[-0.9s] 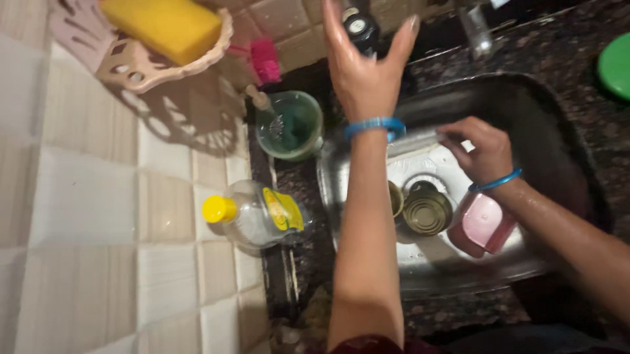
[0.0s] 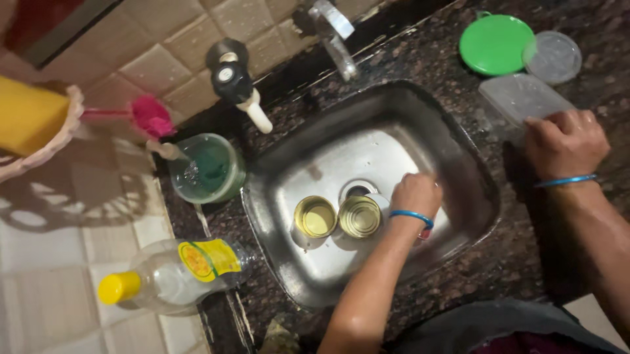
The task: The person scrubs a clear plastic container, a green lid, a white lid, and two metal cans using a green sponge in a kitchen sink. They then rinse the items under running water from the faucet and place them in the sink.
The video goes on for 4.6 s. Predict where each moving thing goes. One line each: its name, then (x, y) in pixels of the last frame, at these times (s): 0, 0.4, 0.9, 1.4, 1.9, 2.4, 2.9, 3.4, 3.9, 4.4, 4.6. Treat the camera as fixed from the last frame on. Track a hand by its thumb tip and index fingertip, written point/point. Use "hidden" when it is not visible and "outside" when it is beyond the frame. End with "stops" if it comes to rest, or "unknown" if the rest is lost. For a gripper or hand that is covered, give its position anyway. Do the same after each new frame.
pink plastic container: (425, 230) (418, 196) (420, 198) (339, 172) (308, 175) (293, 165) (319, 150) (305, 135) (306, 146) (302, 158) (295, 158)
clear rectangular plastic lid: (524, 102) (531, 87) (508, 108) (508, 108) (508, 108) (508, 108) (508, 108) (508, 108) hidden hidden hidden
left hand: (432, 188)/(431, 187) (438, 228)/(426, 215) (402, 190)/(408, 184) (245, 94)/(219, 59) (263, 82)/(241, 63) (241, 116)/(242, 110) (304, 126)/(308, 121) (293, 122)/(290, 121) (291, 136)/(289, 136) (281, 154)/(265, 146) (294, 158)/(275, 149)
right hand: (541, 132)/(536, 135) (531, 128)/(529, 120) (438, 180)/(427, 141) (364, 155)/(351, 154) (322, 165)/(311, 153) (302, 155)/(294, 147) (327, 177)/(298, 172) (320, 177)/(295, 172) (312, 186)/(301, 172) (327, 154)/(314, 144) (323, 152)/(308, 141)

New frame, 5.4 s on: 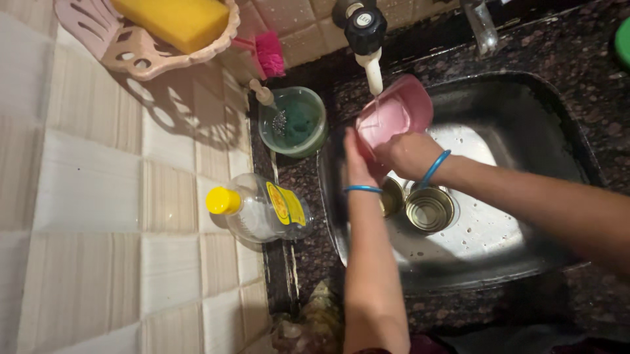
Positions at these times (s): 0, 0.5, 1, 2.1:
pink plastic container: (395, 118) (395, 122) (397, 120) (399, 102)
left hand: (343, 136)/(372, 124) (367, 129)/(377, 120) (362, 130)/(387, 123) (371, 111)/(374, 105)
right hand: (386, 161)/(387, 156) (390, 124)/(388, 113) (382, 153)/(388, 154) (412, 118)/(405, 102)

